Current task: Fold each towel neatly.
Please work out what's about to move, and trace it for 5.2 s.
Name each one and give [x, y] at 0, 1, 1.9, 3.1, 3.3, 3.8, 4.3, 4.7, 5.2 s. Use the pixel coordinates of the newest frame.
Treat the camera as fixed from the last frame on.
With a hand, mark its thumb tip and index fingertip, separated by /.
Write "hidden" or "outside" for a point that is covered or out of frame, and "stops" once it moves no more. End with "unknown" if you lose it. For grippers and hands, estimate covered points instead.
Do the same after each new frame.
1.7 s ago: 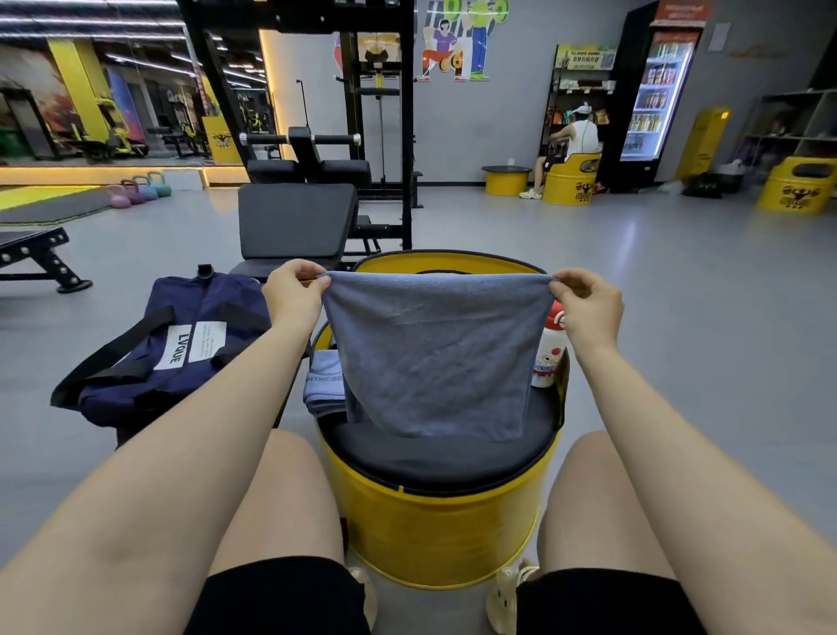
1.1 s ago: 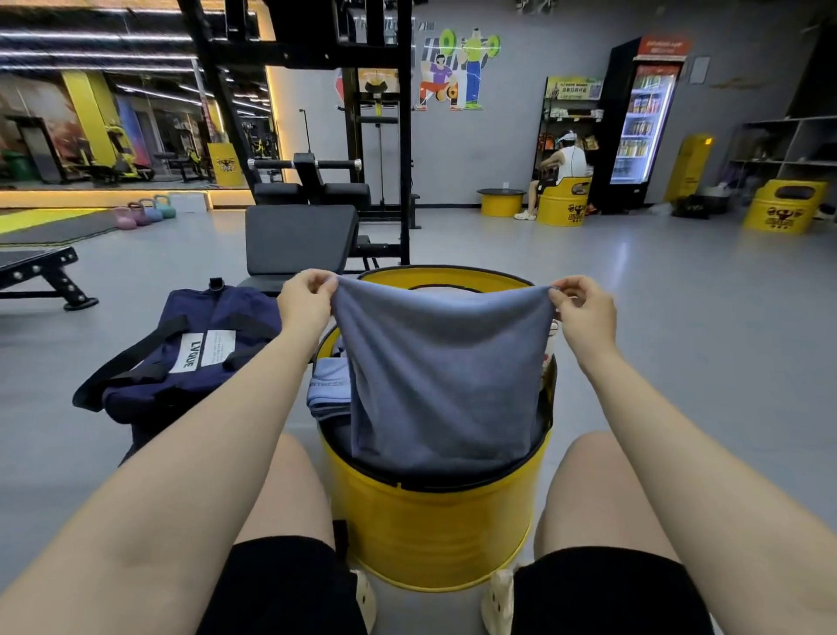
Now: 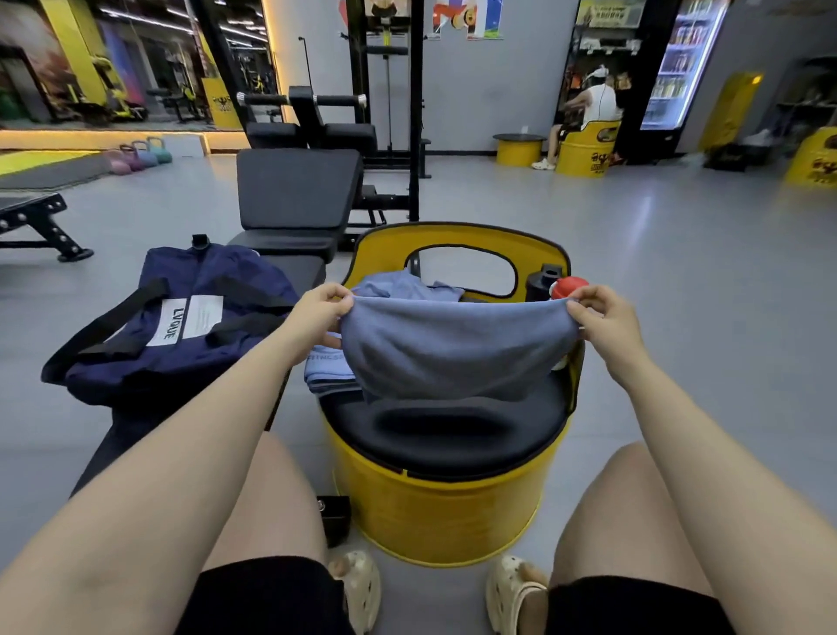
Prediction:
blue microfiber towel: [455, 347] [445, 389] [443, 419] [443, 427] [444, 426] [444, 426] [441, 427] [442, 425] [416, 418]
left hand: [351, 298]/[354, 306] [369, 309]/[372, 311] [352, 394]/[361, 389] [367, 439]/[370, 425] [407, 423]/[413, 398] [420, 412]/[421, 394] [377, 413]/[360, 393] [377, 408]/[366, 414] [352, 385]/[343, 384]
right hand: [568, 304]/[565, 301] [521, 310]/[519, 309] [535, 393]/[533, 391] [502, 439]/[503, 431] [463, 426]/[459, 417] [465, 412]/[466, 395] [473, 411]/[480, 393] [453, 413]/[460, 394] [421, 406]/[431, 388]

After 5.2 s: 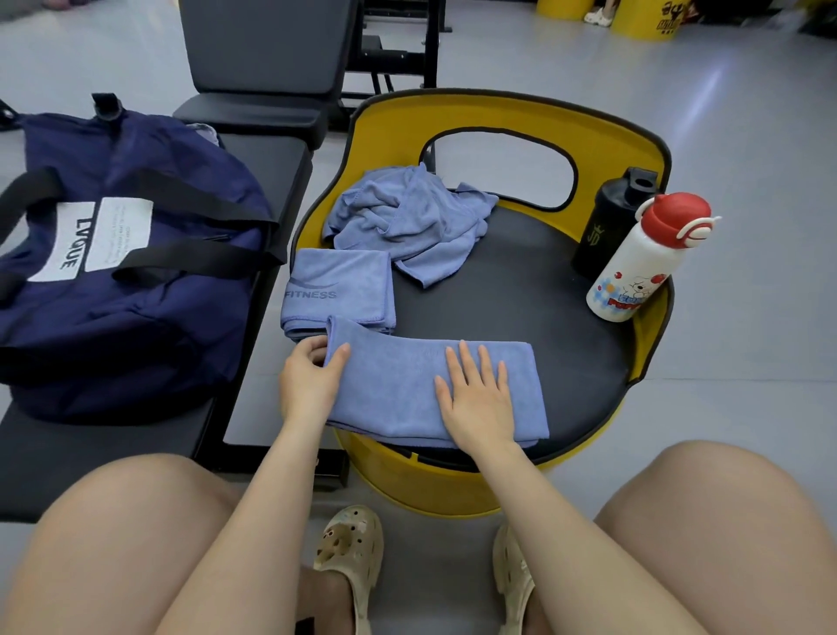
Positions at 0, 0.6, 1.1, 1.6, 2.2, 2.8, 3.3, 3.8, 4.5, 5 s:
blue microfiber towel: [432, 389] [473, 392] [490, 384] [499, 389] [490, 386] [488, 391] [421, 277] [336, 242] [323, 232] [328, 249]
left hand: [343, 343]/[332, 339] [428, 345]/[440, 339] [471, 380]/[461, 344] [488, 389]/[472, 349] [466, 371]/[456, 337] [448, 375]/[434, 371] [388, 277]/[373, 276] [309, 265]/[300, 265] [320, 262]/[303, 226] [331, 274]/[314, 248]
right hand: [439, 376]/[452, 343] [435, 345]/[444, 371] [517, 359]/[512, 359] [528, 377]/[541, 354] [489, 383]/[496, 349] [505, 383]/[516, 385] [460, 286]/[466, 285] [378, 265]/[386, 265] [355, 263]/[359, 234] [354, 281]/[360, 253]

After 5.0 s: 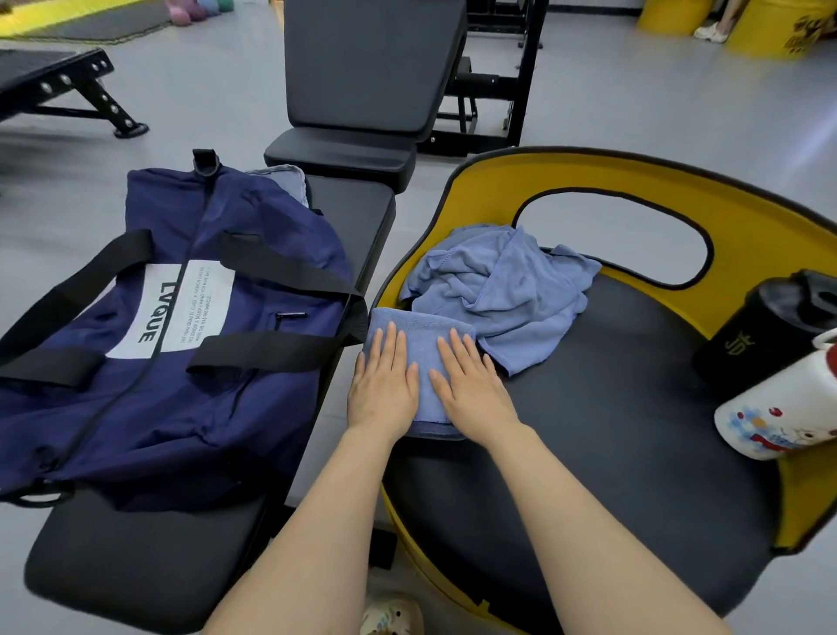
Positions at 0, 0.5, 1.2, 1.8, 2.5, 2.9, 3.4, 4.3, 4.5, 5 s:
blue microfiber towel: [489, 280] [489, 280] [495, 268] [550, 229] outside hidden hidden hidden hidden hidden
left hand: [410, 358]/[394, 323] [437, 345]/[427, 318] [471, 293]/[475, 296] [544, 182]/[550, 180] unknown
right hand: [434, 369]/[443, 332] [496, 352]/[502, 320] [489, 304]/[483, 287] [590, 175]/[586, 183] unknown

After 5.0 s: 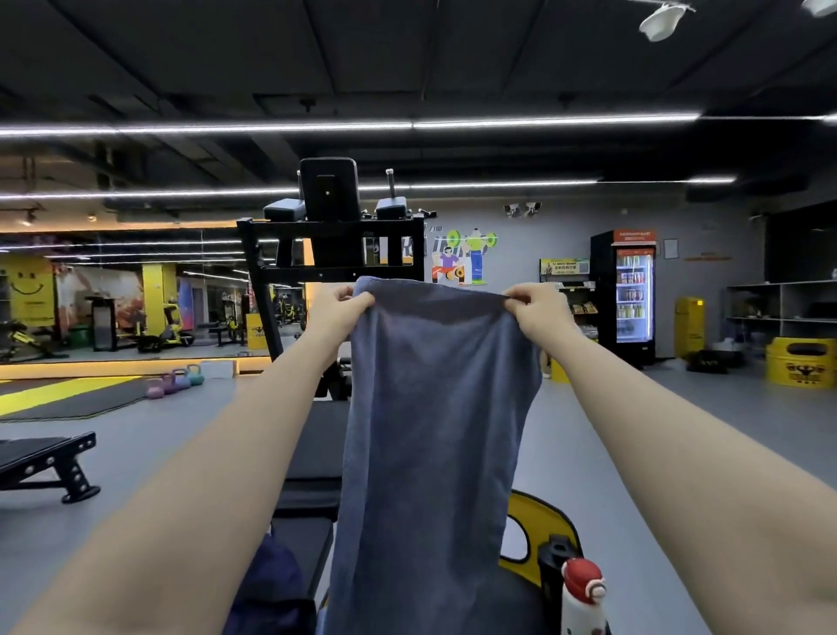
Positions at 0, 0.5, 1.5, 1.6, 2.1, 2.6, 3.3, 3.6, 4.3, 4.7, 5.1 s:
blue microfiber towel: [434, 445] [477, 517] [472, 629] [462, 623] outside outside outside outside outside outside outside
left hand: [370, 299]/[374, 300] [369, 312]/[378, 307] [382, 415]/[382, 410] [379, 421]/[381, 417] [374, 479]/[379, 474] [377, 613]/[381, 608] outside outside outside outside outside
right hand: [509, 297]/[499, 296] [563, 302]/[548, 299] [531, 419]/[531, 416] [524, 425]/[522, 424] [497, 476]/[494, 475] [502, 612]/[496, 614] outside outside outside outside outside

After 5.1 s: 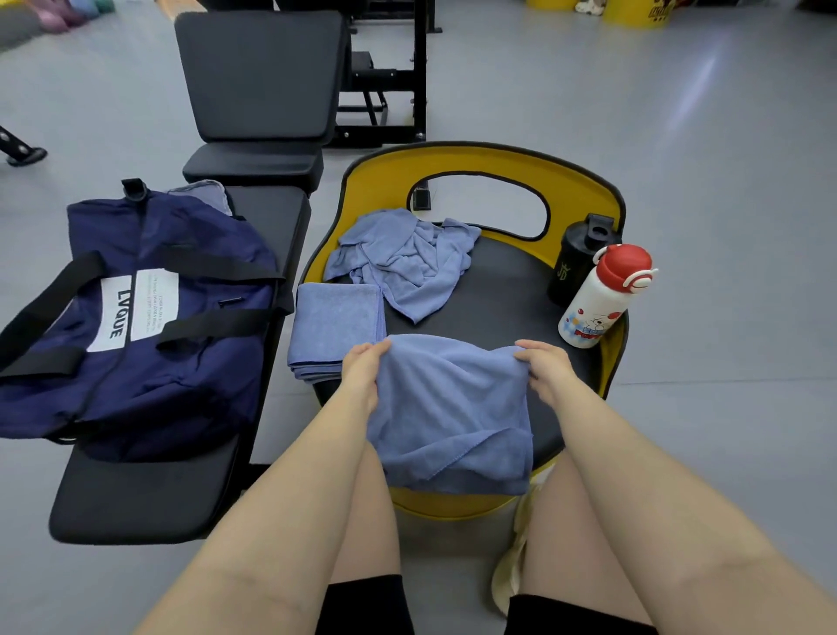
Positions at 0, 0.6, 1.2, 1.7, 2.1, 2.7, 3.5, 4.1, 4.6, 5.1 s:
blue microfiber towel: [452, 412] [443, 418] [441, 412] [452, 388] [463, 375] [493, 395] [512, 441] [474, 390] [466, 419] [466, 423]
left hand: [391, 341]/[385, 347] [348, 334]/[341, 335] [318, 335]/[315, 316] [316, 302]/[312, 286] [319, 289]/[313, 265] [329, 300]/[325, 274] [363, 310]/[370, 314] [363, 282]/[368, 280] [361, 369]/[369, 367] [376, 439]/[380, 436]
right hand: [516, 361]/[512, 346] [536, 346]/[535, 338] [563, 335]/[572, 307] [614, 307]/[607, 289] [630, 312]/[628, 277] [688, 310]/[675, 293] [697, 358]/[701, 358] [614, 309]/[611, 300] [578, 377]/[573, 371] [576, 451]/[565, 446]

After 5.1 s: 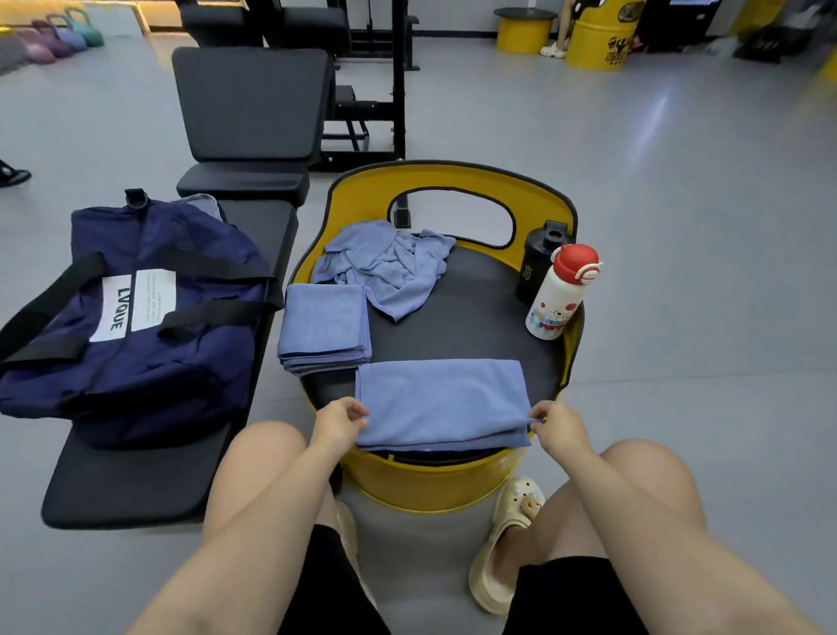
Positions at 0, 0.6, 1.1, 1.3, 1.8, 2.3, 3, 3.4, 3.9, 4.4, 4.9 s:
left hand: [360, 420]/[365, 417] [364, 429]/[361, 430] [362, 442]/[355, 426] [357, 441]/[352, 418] [410, 405]/[406, 375] [406, 385]/[408, 355] [428, 393]/[418, 366] [410, 398]/[403, 376] [369, 383]/[356, 387] [359, 382]/[344, 378] [403, 362]/[397, 354]
right hand: [541, 424]/[532, 422] [521, 420]/[529, 421] [534, 443]/[533, 432] [532, 434]/[543, 415] [473, 411]/[478, 383] [465, 387]/[467, 368] [462, 387]/[469, 361] [482, 395]/[492, 368] [436, 391]/[443, 364] [419, 404]/[427, 372] [413, 365]/[415, 389]

